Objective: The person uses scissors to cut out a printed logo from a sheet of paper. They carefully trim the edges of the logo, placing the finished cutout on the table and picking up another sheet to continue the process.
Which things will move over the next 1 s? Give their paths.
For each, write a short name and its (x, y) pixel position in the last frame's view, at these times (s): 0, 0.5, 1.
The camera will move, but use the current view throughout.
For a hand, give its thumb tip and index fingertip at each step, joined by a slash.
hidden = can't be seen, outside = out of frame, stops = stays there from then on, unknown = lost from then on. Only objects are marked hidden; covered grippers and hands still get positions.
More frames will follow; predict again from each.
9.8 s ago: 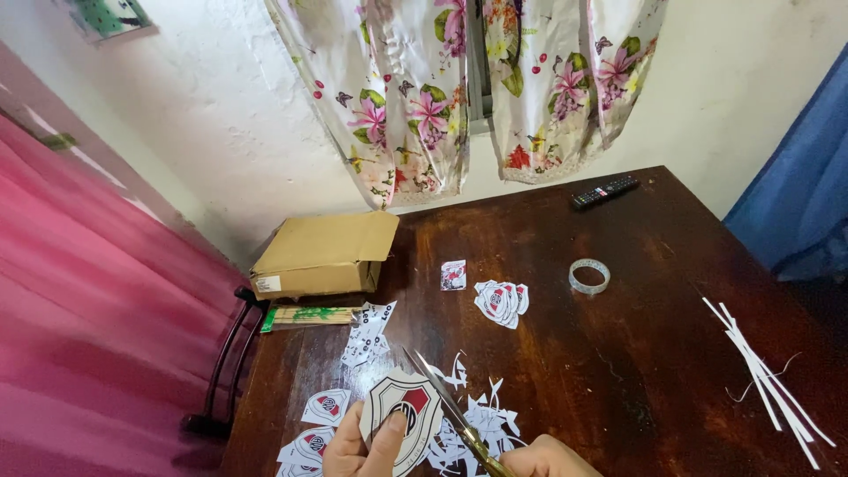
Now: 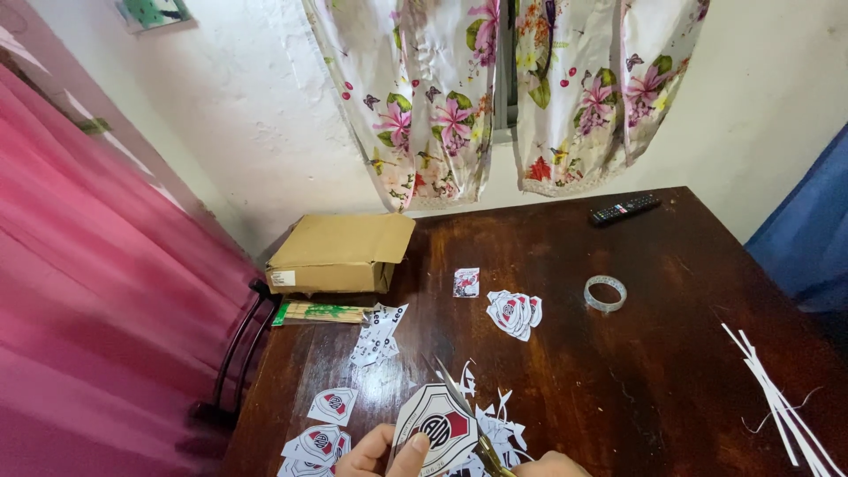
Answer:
large paper shield logo: (436, 429) (438, 427) (445, 445)
left hand: (421, 431)/(423, 442) (424, 430)/(427, 442) (435, 450)/(434, 455)

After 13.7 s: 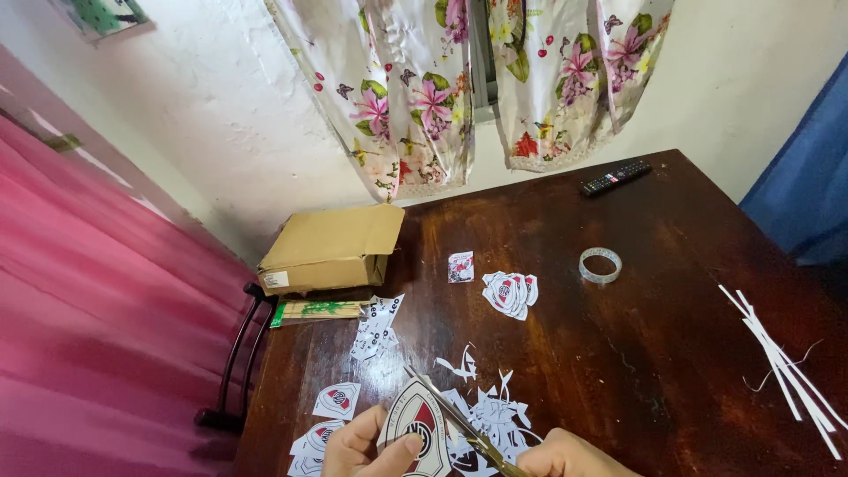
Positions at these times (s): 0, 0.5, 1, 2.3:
large paper shield logo: (415, 435) (415, 439) (411, 439) (374, 379)
left hand: (415, 439)/(421, 411) (414, 441)/(421, 425) (412, 442)/(414, 428) (392, 388)/(388, 369)

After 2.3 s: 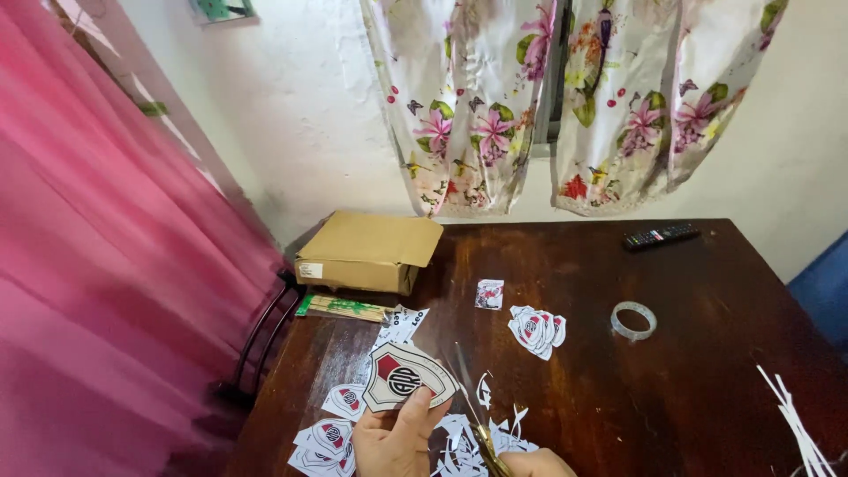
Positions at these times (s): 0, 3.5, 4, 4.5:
gold-handled scissors: (478, 425) (483, 442) (486, 436) (487, 436)
large paper shield logo: (404, 380) (407, 393) (421, 396) (425, 398)
left hand: (421, 393)/(419, 374) (421, 409)/(422, 386) (434, 416)/(434, 395) (439, 418)/(438, 397)
right hand: (503, 476)/outside outside outside outside

